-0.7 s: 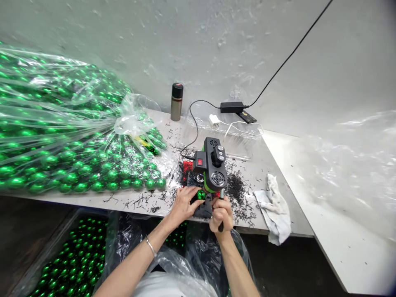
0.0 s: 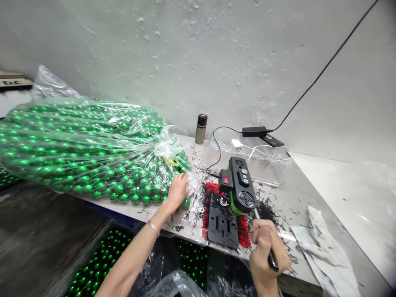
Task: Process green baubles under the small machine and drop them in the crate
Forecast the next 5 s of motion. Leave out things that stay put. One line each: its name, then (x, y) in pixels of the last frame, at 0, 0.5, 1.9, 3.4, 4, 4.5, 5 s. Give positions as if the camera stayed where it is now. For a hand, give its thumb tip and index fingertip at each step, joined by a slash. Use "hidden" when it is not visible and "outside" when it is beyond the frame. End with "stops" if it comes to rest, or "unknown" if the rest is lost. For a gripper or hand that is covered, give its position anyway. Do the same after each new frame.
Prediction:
small drill press's black lever: (270, 254) (265, 256) (261, 257) (278, 243) (268, 250) (265, 252) (265, 254)
shiny green bauble: hidden (187, 169) (223, 220) (220, 230) hidden hidden hidden
shiny green bauble: hidden hidden hidden hidden hidden (200, 212) (219, 215)
left hand: (188, 184)/(192, 180) (189, 172)/(189, 166) (224, 224)/(224, 214) (219, 238)/(221, 225) (188, 179)/(190, 177) (205, 213)/(204, 205) (222, 221)/(219, 211)
right hand: (259, 230)/(255, 246) (259, 232)/(252, 247) (257, 233)/(250, 246) (267, 221)/(260, 241) (261, 228)/(255, 246) stops

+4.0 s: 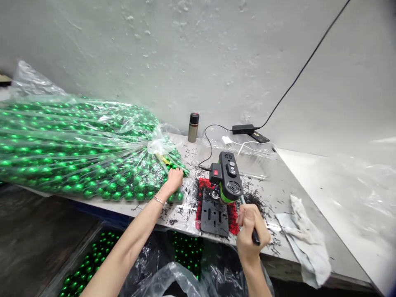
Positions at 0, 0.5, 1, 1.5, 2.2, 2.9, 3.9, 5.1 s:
small drill press's black lever: (254, 233) (254, 234) (253, 235) (252, 236) (242, 241) (239, 239) (252, 233) (241, 241)
shiny green bauble: hidden (193, 205) (211, 207) (215, 210) (216, 211) (216, 211) hidden hidden
shiny green bauble: (186, 173) (186, 173) (186, 173) (186, 173) (186, 173) (186, 173) (186, 176) (217, 210)
left hand: (181, 176)/(183, 174) (197, 205)/(196, 199) (214, 212)/(211, 203) (216, 214)/(215, 203) (217, 216)/(217, 207) (217, 214)/(216, 204) (190, 178)/(190, 176) (219, 216)/(217, 205)
right hand: (246, 211)/(241, 227) (246, 213)/(239, 227) (246, 213)/(239, 228) (245, 215)/(238, 229) (240, 227)/(230, 232) (237, 224)/(231, 232) (246, 212)/(240, 228) (240, 226)/(230, 232)

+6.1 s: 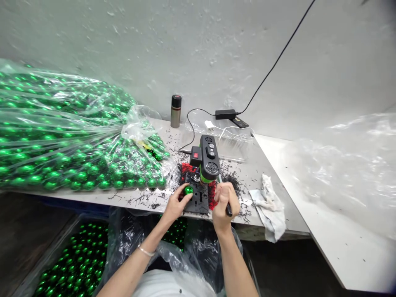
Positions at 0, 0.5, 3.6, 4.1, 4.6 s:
small drill press's black lever: (228, 207) (226, 208) (230, 199) stops
shiny green bauble: (188, 191) (175, 197) (161, 166) (182, 182) (193, 191)
left hand: (191, 193)/(190, 185) (173, 197)/(175, 195) (157, 164)/(163, 160) (180, 181)/(180, 182) (194, 194)/(195, 186)

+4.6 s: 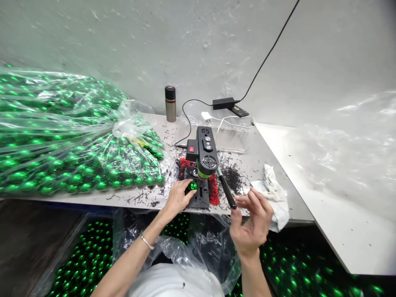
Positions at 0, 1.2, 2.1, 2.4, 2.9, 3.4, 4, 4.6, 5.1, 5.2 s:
small drill press's black lever: (229, 196) hidden (235, 199) (230, 204) (227, 206) (234, 198) (232, 203) (229, 209) (219, 213) (218, 213)
shiny green bauble: (160, 155) (160, 155) (160, 155) (160, 155) (164, 153) (190, 184) (197, 188) stops
left hand: (194, 190)/(195, 181) (200, 193)/(199, 183) (198, 197)/(197, 186) (183, 202)/(181, 186) (166, 156)/(166, 152) (193, 184)/(191, 180) (198, 192)/(197, 184) stops

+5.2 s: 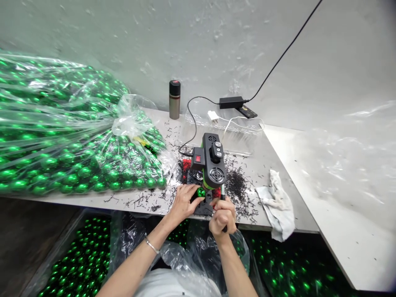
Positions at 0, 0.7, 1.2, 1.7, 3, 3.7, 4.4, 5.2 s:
small drill press's black lever: (225, 225) (247, 216) (238, 222) (237, 222) (234, 226) (219, 221) (238, 221) (242, 219)
shiny green bauble: (201, 192) (197, 202) hidden hidden hidden hidden hidden hidden
shiny green bauble: hidden hidden hidden (160, 168) (201, 192) (201, 192) hidden hidden
left hand: (202, 196)/(201, 188) (198, 209)/(197, 196) (159, 151)/(160, 150) (165, 170)/(164, 160) (202, 195)/(202, 187) (203, 195)/(202, 187) (174, 171)/(175, 167) (191, 189)/(188, 185)
right hand: (222, 215)/(214, 218) (236, 195)/(230, 212) (232, 200)/(225, 217) (232, 202)/(224, 217) (228, 208)/(220, 218) (216, 213)/(210, 216) (233, 201)/(223, 209) (235, 198)/(225, 209)

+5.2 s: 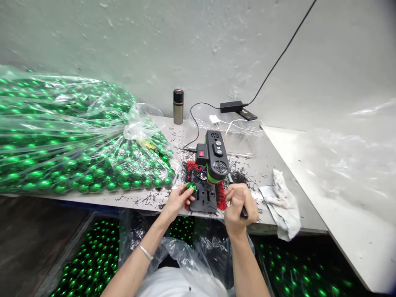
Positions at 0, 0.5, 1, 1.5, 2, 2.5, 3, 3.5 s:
small drill press's black lever: (243, 210) (243, 213) (228, 218) (225, 218) (244, 210) (241, 213) stops
shiny green bauble: (192, 188) (204, 192) (205, 192) (205, 192) hidden hidden hidden hidden
shiny green bauble: hidden hidden hidden hidden hidden (169, 161) (186, 186) (202, 192)
left hand: (195, 188)/(193, 185) (205, 196)/(206, 187) (207, 195)/(206, 187) (207, 195)/(206, 186) (182, 187)/(182, 177) (173, 164)/(174, 159) (187, 183)/(186, 179) (204, 195)/(203, 187)
right hand: (236, 191)/(227, 201) (236, 193)/(227, 202) (227, 208)/(218, 212) (225, 207)/(218, 212) (235, 189)/(227, 201) (235, 192)/(225, 202) stops

